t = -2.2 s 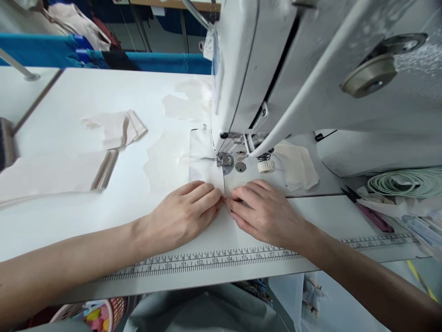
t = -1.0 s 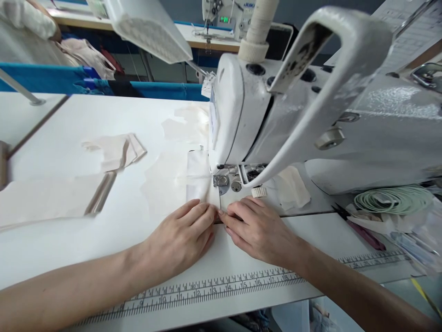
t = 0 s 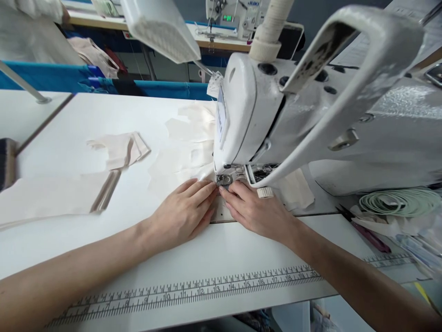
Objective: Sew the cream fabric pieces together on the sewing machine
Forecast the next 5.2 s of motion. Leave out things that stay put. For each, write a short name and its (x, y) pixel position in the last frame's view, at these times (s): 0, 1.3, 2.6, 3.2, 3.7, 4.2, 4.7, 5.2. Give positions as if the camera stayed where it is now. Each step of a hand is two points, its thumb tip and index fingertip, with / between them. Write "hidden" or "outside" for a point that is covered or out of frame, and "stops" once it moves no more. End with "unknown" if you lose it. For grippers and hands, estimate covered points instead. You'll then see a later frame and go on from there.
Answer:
small curved cream fabric piece: hidden hidden (114, 154) (139, 237) (211, 220) (213, 219) (205, 220) (209, 221)
left hand: (213, 207)/(219, 195) (213, 199)/(218, 186) (107, 164)/(109, 166) (134, 222)/(131, 222) (207, 233)/(208, 229) (202, 265)/(216, 246) (85, 212)/(99, 210) (63, 203)/(60, 208)
right hand: (230, 201)/(221, 188) (242, 183)/(241, 189) (241, 204)/(232, 195) (239, 209)/(229, 206) (226, 234)/(216, 220) (228, 221)/(219, 206) (223, 227)/(214, 210) (232, 219)/(222, 210)

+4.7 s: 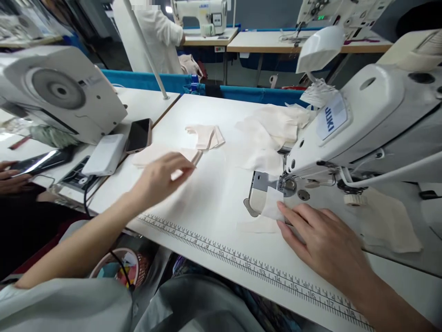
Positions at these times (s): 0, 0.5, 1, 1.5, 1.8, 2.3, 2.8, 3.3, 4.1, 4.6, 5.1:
small curved cream fabric piece: (269, 209) (272, 212) (272, 213) (267, 212) (268, 211) (275, 213) (281, 218) hidden hidden hidden hidden
long cream fabric piece: hidden (179, 160) (213, 213) (180, 213) (184, 212) (208, 219) (238, 246) (262, 220) (261, 215) (260, 214) (257, 214)
left hand: (193, 169)/(196, 172) (177, 161)/(173, 164) (204, 234)/(218, 228) (222, 248)/(232, 223) (208, 225)/(216, 218) (218, 203)/(213, 204) (252, 222)/(251, 227) (281, 196)/(273, 199) (275, 192)/(271, 194) stops
right hand: (284, 224)/(277, 206) (295, 221)/(284, 209) (296, 224)/(284, 211) (297, 230)/(279, 219) (291, 230)/(279, 217) (296, 230)/(283, 217) (283, 302)/(255, 281) (294, 244)/(274, 237) (290, 232)/(277, 234) (294, 228)/(280, 231) (290, 208)/(283, 196)

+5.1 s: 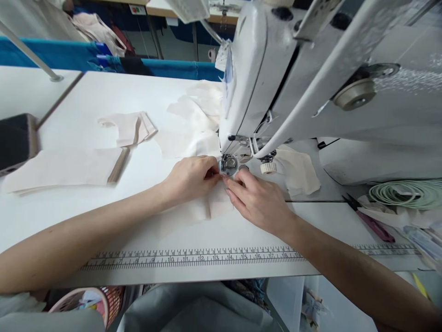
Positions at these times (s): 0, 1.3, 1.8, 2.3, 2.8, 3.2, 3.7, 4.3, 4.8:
long cream fabric piece: (191, 208) (187, 202) (187, 201) (188, 201) (179, 191) stops
small sheer cream fabric piece: hidden hidden hidden hidden (305, 169) (305, 167) (311, 172) (316, 175) (430, 237)
left hand: (217, 175)/(213, 177) (160, 226)/(166, 223) (160, 224)/(167, 226) (158, 231)/(168, 226) unknown
right hand: (229, 187)/(223, 176) (233, 188)/(223, 178) (233, 187)/(223, 178) (233, 189)/(222, 178) (309, 184)/(303, 179) (309, 185)/(305, 191) (315, 185)/(310, 191) (332, 171)/(321, 170) outside

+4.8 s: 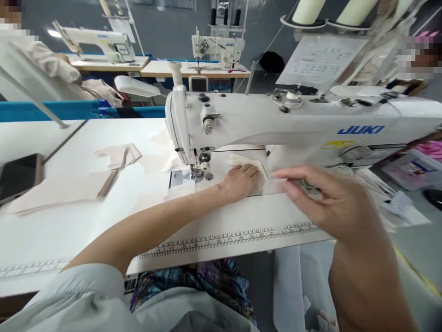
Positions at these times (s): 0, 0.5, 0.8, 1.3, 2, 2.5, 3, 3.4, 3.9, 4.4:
long cream fabric piece: (160, 198) (160, 198) (160, 198) (160, 198) (160, 198) (167, 212) (165, 204) (164, 205) (166, 198) (166, 196)
small sheer cream fabric piece: (275, 185) (199, 208) (170, 207) (184, 192) (185, 191) (186, 194) (188, 191) (188, 191) (188, 187) (188, 185)
left hand: (253, 181)/(257, 178) (201, 201)/(196, 207) (173, 186)/(168, 193) (184, 179)/(183, 183) (184, 179)/(184, 182) (184, 179)/(184, 182) (183, 194)/(188, 187) (187, 204)/(189, 190) (188, 197)/(189, 182) (188, 195)/(189, 182)
right hand: (285, 179)/(276, 174) (204, 218)/(198, 197) (173, 228)/(167, 231) (186, 208)/(182, 212) (189, 203)/(187, 211) (195, 198)/(192, 188) (195, 199)/(194, 193) (194, 198)/(193, 189) (194, 191)/(191, 182) (194, 189)/(193, 181)

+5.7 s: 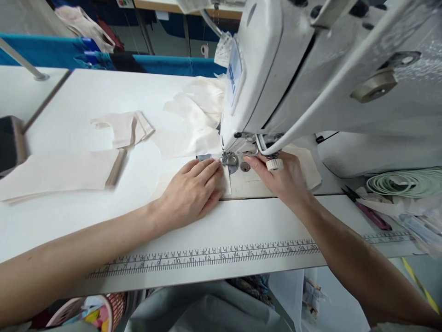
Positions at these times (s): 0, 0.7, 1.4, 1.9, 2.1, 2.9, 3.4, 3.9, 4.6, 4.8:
left hand: (221, 192)/(224, 172) (220, 202)/(222, 200) (225, 201)/(222, 200) (225, 198)/(221, 198) (220, 197)/(221, 198) (222, 196)/(226, 195) (222, 195)/(230, 190) (222, 197)/(226, 196) (221, 200)/(227, 198) (222, 198)/(229, 195)
right hand: (249, 158)/(252, 166) (241, 196)/(237, 192) (240, 194)/(237, 198) (237, 190)/(235, 193) (242, 190)/(238, 193) (244, 205)/(235, 201) (243, 201)/(233, 198) (243, 206)/(234, 201) stops

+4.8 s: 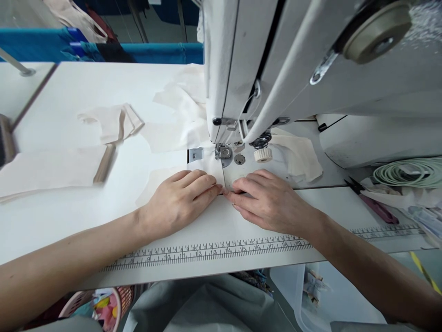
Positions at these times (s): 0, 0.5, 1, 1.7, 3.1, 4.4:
left hand: (212, 193)/(220, 189) (212, 194)/(220, 190) (214, 195)/(217, 193) (216, 194)/(214, 194) (190, 177)/(192, 172) (190, 184)/(197, 178)

